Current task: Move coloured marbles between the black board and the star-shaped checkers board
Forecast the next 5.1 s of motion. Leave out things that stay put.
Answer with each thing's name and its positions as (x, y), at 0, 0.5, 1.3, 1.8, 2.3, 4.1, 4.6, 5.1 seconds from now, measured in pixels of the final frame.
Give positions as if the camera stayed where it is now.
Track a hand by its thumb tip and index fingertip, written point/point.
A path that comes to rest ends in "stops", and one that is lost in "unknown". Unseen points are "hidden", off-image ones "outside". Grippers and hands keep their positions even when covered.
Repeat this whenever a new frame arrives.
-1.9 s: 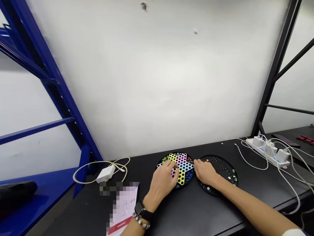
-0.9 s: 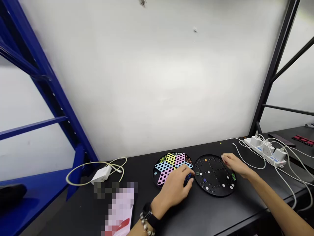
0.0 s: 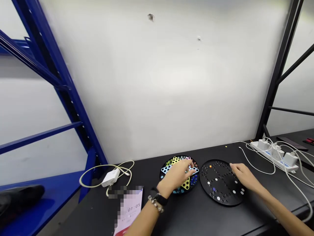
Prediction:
round black board with printed back: (223, 182) (223, 182) (223, 182) (223, 182) (223, 182) (226, 182) (215, 167) (172, 169)
left hand: (196, 171)/(194, 171) (177, 167)/(177, 167) (156, 161)/(157, 161) (164, 168)/(170, 167) (168, 162)/(170, 162) (161, 165)/(163, 166) (161, 165)/(163, 165) (154, 159)/(159, 161)

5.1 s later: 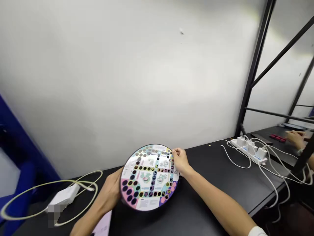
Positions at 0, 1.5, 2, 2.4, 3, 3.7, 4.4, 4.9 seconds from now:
round black board with printed back: (150, 178) (159, 182) (160, 182) (160, 182) (169, 175) (198, 163) stops
left hand: (125, 169)/(133, 170) (156, 196)/(149, 180) unknown
right hand: (172, 150)/(171, 154) (160, 196)/(161, 172) (165, 197)/(164, 174) (172, 177)/(175, 164) (185, 153)/(184, 152) (177, 169)/(177, 163) (175, 167)/(177, 172) (177, 161)/(180, 170)

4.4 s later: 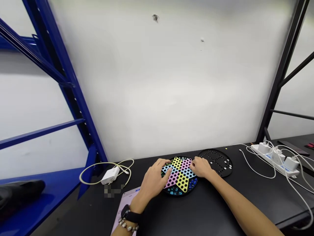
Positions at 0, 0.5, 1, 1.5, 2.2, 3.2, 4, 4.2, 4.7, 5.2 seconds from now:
star-shaped checkers board: (180, 174) (180, 174) (180, 174) (180, 174) (179, 174) (176, 187) stops
left hand: (170, 167)/(172, 163) (168, 167)/(170, 163) (168, 167)/(170, 163) (169, 167)/(171, 164) (169, 169)/(171, 164) (169, 169)/(171, 165) (169, 169)/(170, 165) (169, 169)/(170, 165) (169, 173)/(170, 167) (179, 174)/(175, 167)
right hand: (192, 163)/(194, 168) (194, 158)/(197, 167) (204, 158)/(207, 160) (200, 186)/(200, 188) (190, 161)/(187, 157) (186, 169)/(188, 170) (191, 168)/(193, 175) (191, 165)/(194, 172) (203, 155)/(205, 157) (192, 172)/(190, 173)

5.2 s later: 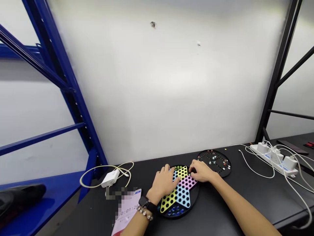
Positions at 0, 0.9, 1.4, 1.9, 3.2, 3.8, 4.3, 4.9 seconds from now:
left hand: (179, 176)/(175, 168) (179, 179)/(177, 168) (181, 183)/(181, 169) (181, 184)/(181, 169) (183, 184)/(183, 170) (176, 176)/(177, 169) (176, 177)/(176, 169) (175, 177)/(174, 169)
right hand: (192, 173)/(189, 174) (204, 159)/(202, 158) (181, 171)/(179, 169) (183, 169)/(184, 174) (198, 154)/(200, 163) (190, 166)/(191, 167) (186, 170)/(191, 177) (194, 164)/(200, 164)

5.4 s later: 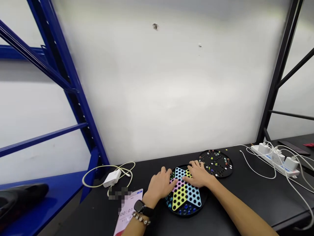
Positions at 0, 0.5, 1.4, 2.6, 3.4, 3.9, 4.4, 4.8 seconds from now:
left hand: (175, 179)/(171, 174) (176, 178)/(175, 176) (175, 178)/(175, 181) (175, 176)/(173, 176) (171, 164)/(169, 176) (185, 167)/(184, 175) (189, 174)/(191, 165) (177, 172)/(178, 171)
right hand: (183, 177)/(186, 170) (182, 180)/(184, 171) (182, 180)/(184, 170) (183, 179)/(183, 171) (181, 167)/(182, 167) (185, 163)/(177, 176) unknown

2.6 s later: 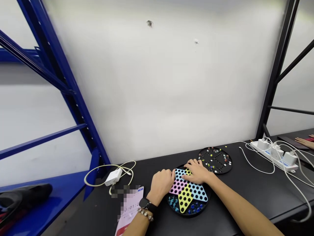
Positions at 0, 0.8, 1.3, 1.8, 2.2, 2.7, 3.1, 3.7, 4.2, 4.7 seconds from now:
star-shaped checkers board: (188, 187) (188, 187) (188, 187) (188, 187) (188, 187) (184, 182) (185, 182) (184, 184) (186, 183) (187, 183)
left hand: (174, 174)/(173, 174) (170, 161)/(169, 174) (184, 165)/(183, 172) (188, 171)/(190, 162) (176, 169)/(178, 168) (172, 176)/(175, 165) (169, 173)/(169, 174) (170, 176)/(168, 177) (172, 177)/(168, 174) (174, 179)/(172, 180)
right hand: (182, 176)/(183, 168) (180, 165)/(181, 164) (184, 160)/(176, 173) unknown

